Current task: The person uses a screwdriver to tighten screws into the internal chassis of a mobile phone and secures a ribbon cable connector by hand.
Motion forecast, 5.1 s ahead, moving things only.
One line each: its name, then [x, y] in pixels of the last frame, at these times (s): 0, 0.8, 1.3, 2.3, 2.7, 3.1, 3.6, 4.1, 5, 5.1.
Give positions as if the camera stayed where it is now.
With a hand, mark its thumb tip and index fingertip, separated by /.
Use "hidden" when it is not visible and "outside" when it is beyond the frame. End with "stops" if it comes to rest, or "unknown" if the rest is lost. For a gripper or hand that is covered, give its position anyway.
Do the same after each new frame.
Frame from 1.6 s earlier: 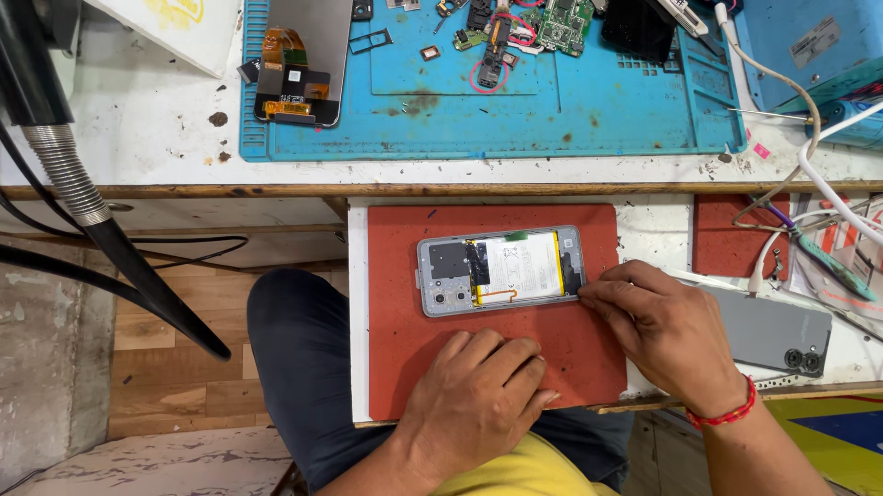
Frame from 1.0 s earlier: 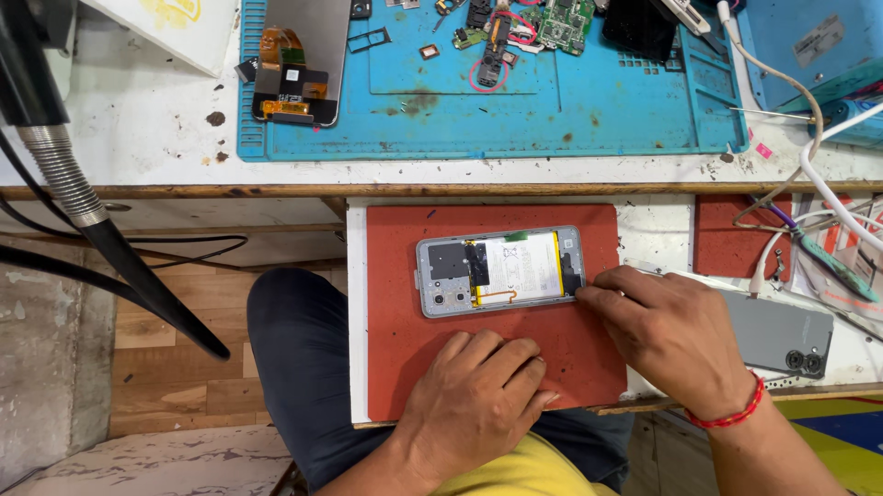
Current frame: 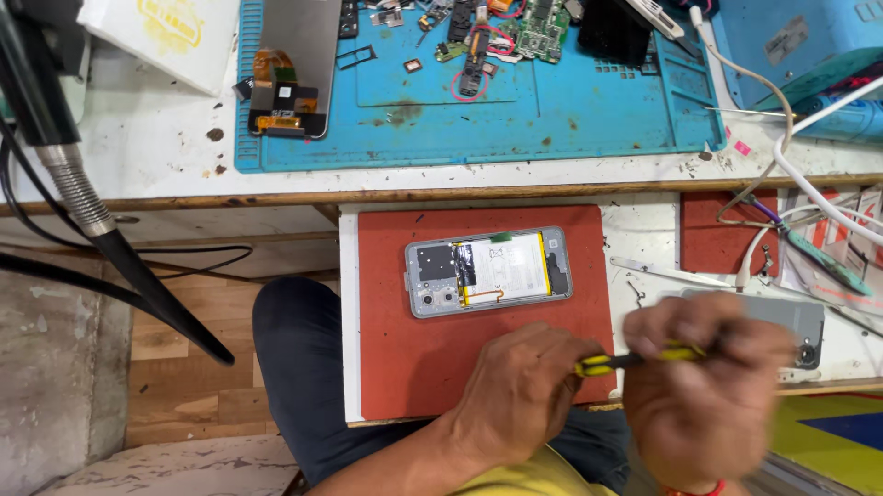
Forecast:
yellow and black screwdriver: [646, 358] [665, 310] [658, 310] [652, 309] [649, 309] [646, 320] [647, 324] [649, 328] [653, 315] [652, 316]
left hand: [573, 373]/[595, 353] [566, 347]/[554, 293] [563, 347]/[551, 296] [551, 329]/[550, 307] [552, 333]/[549, 318] [547, 334]/[547, 319] [546, 333]/[547, 322] [550, 331]/[548, 316] [561, 338]/[554, 288] [561, 337]/[555, 286]
right hand: [671, 364]/[739, 341] [648, 304]/[729, 315] [638, 307]/[715, 308] [644, 304]/[718, 300] [639, 308]/[713, 304] [633, 318]/[714, 316] [635, 325]/[712, 324] [624, 321]/[722, 326] [628, 307]/[717, 331] [625, 306]/[715, 330]

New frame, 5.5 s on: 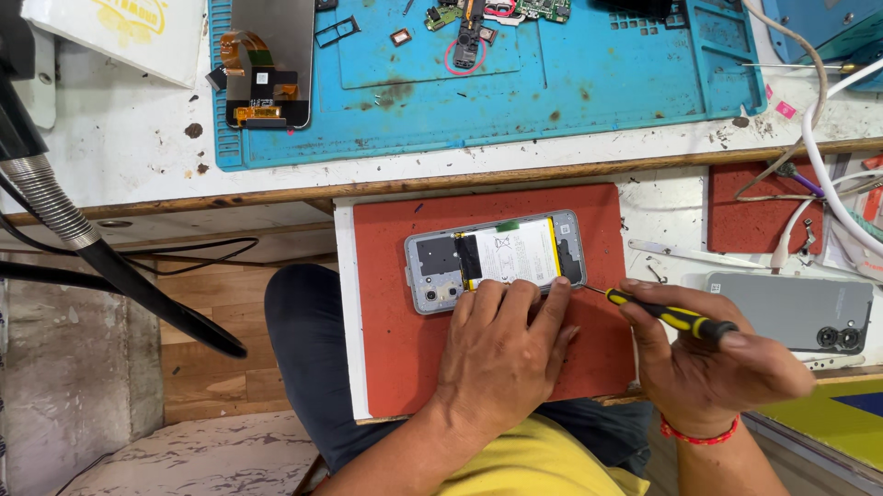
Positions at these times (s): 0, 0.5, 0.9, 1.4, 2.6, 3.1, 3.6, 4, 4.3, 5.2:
yellow and black screwdriver: [660, 311] [648, 293] [656, 273] [642, 302] [616, 278] [636, 280] [615, 292] [625, 288] [625, 283] hidden
left hand: [571, 332]/[562, 280] [570, 332]/[559, 281] [568, 334]/[559, 282] [569, 335]/[560, 284] [563, 338]/[556, 282] [563, 338]/[553, 282] [566, 340]/[559, 286] [564, 342]/[555, 287] [563, 341]/[555, 285] [444, 325]/[388, 254]
right hand: [634, 305]/[723, 330] [622, 303]/[675, 301] [623, 289]/[708, 259] [602, 299]/[687, 298] [652, 310]/[638, 274] [624, 319]/[627, 277] [640, 319]/[637, 291] [629, 311]/[647, 281] [619, 312]/[636, 286] [447, 143]/[451, 131]

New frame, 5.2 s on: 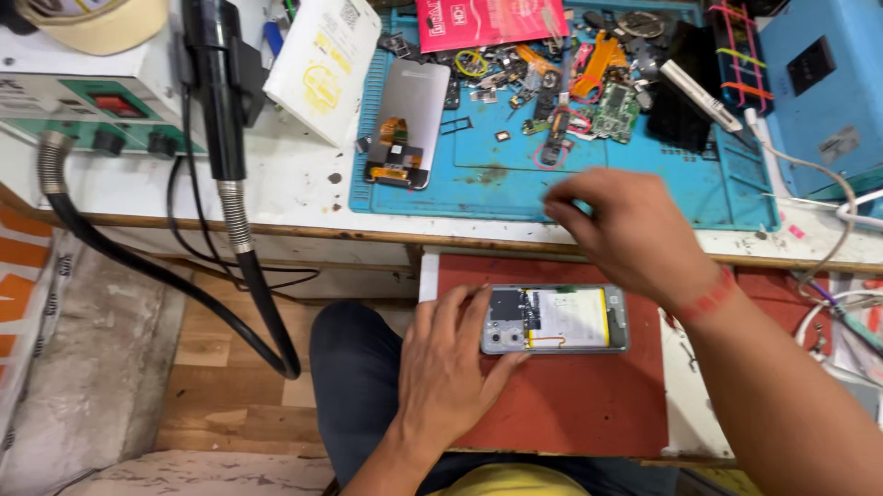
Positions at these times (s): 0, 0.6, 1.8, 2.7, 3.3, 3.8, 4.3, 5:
yellow and black screwdriver: hidden hidden hidden hidden hidden [720, 359] [735, 349] [714, 350]
left hand: [521, 357]/[483, 289] [526, 348]/[490, 287] [527, 352]/[498, 290] [526, 351]/[498, 293] [524, 350]/[498, 292] [522, 348]/[495, 290] [548, 368]/[532, 316] [612, 383]/[611, 337]
right hand: [555, 209]/[556, 201] [507, 168]/[479, 164] [637, 332]/[637, 320] [643, 351]/[630, 338] [648, 358]/[629, 336] [739, 355]/[783, 349] [699, 351]/[795, 346] [677, 350]/[762, 353]

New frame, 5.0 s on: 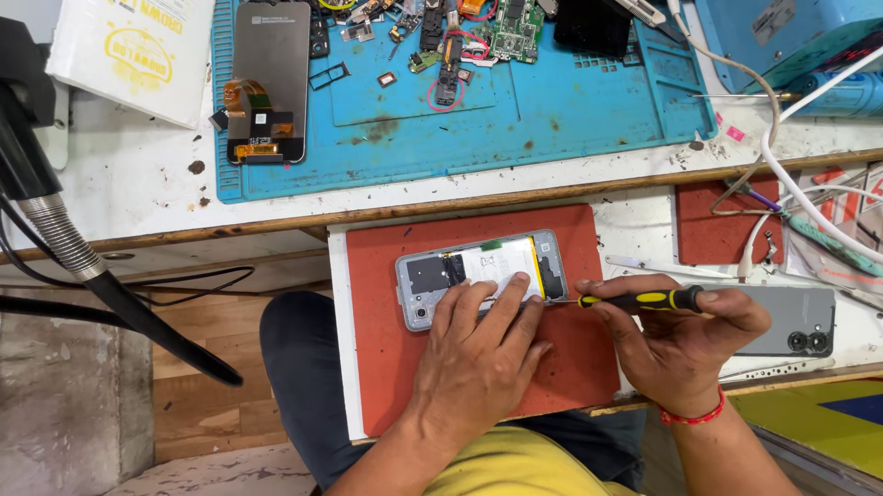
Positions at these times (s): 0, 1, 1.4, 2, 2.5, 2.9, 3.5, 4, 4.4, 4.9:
yellow and black screwdriver: [637, 299] [632, 298] [632, 298] [616, 303] [616, 284] [582, 294] [575, 288] [567, 294] [584, 287] [586, 290]
right hand: [604, 303]/[683, 298] [604, 302]/[681, 298] [604, 301]/[683, 298] [586, 310]/[649, 306] [580, 314]/[652, 303] [594, 314]/[602, 288] [601, 309]/[598, 276] [603, 316]/[587, 287] [588, 314]/[598, 273] [583, 303]/[593, 264]

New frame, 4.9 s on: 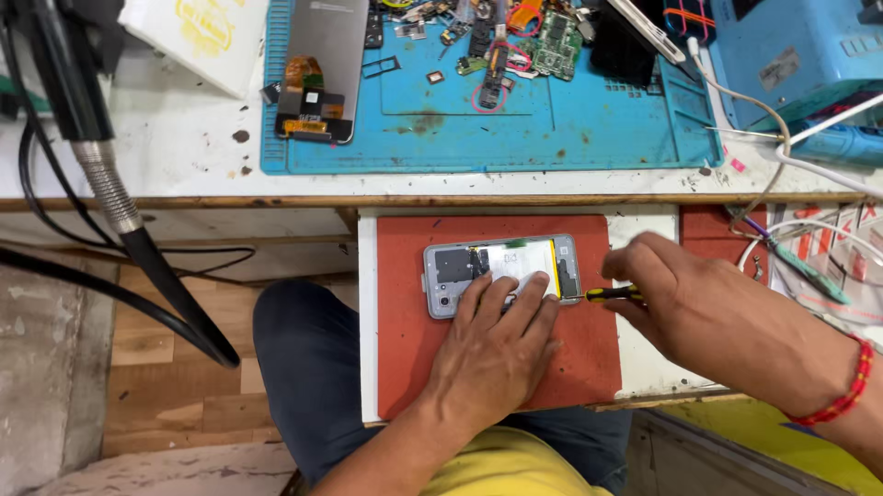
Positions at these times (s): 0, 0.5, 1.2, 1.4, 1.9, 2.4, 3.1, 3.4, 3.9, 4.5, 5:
yellow and black screwdriver: [613, 293] [607, 269] hidden hidden hidden hidden hidden hidden [610, 241] hidden hidden
left hand: [554, 346]/[551, 299] [548, 366]/[545, 313] [399, 290]/[392, 259] [395, 290]/[394, 258] [398, 290]/[398, 264] [411, 288]/[401, 265] [404, 289]/[402, 270] [397, 289]/[397, 267] [409, 309]/[419, 284] [404, 310]/[407, 279] [403, 308]/[407, 280]
right hand: [609, 306]/[621, 270] [608, 271]/[638, 222] [421, 128]/[414, 129] [417, 130]/[420, 127] [501, 135]/[513, 125] [587, 259]/[587, 250] [595, 244]/[596, 236] [590, 237]/[599, 232] [579, 232]/[588, 230] [476, 290]/[476, 282] [473, 293]/[468, 283]

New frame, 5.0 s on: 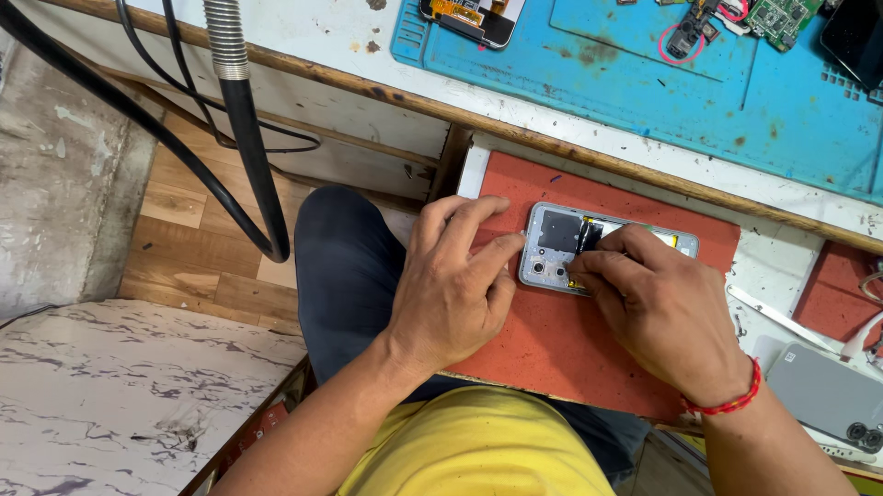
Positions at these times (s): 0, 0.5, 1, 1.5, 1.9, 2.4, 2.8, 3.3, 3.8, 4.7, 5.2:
yellow and black screwdriver: hidden hidden hidden hidden [677, 338] [685, 302] [672, 299] [671, 295] [647, 286] [644, 271] hidden
left hand: [502, 267]/[517, 238] [500, 271]/[517, 238] [502, 268]/[515, 237] [498, 270]/[512, 241] [509, 269]/[524, 239] [526, 276]/[527, 239] stops
right hand: [581, 277]/[578, 264] [593, 283]/[576, 267] [586, 285]/[573, 270] [657, 281]/[654, 250] [656, 344]/[729, 331] [655, 294]/[757, 315] [642, 292]/[736, 317] [643, 288]/[737, 312] [624, 287]/[707, 297] [602, 275]/[646, 254] [628, 299]/[627, 262]

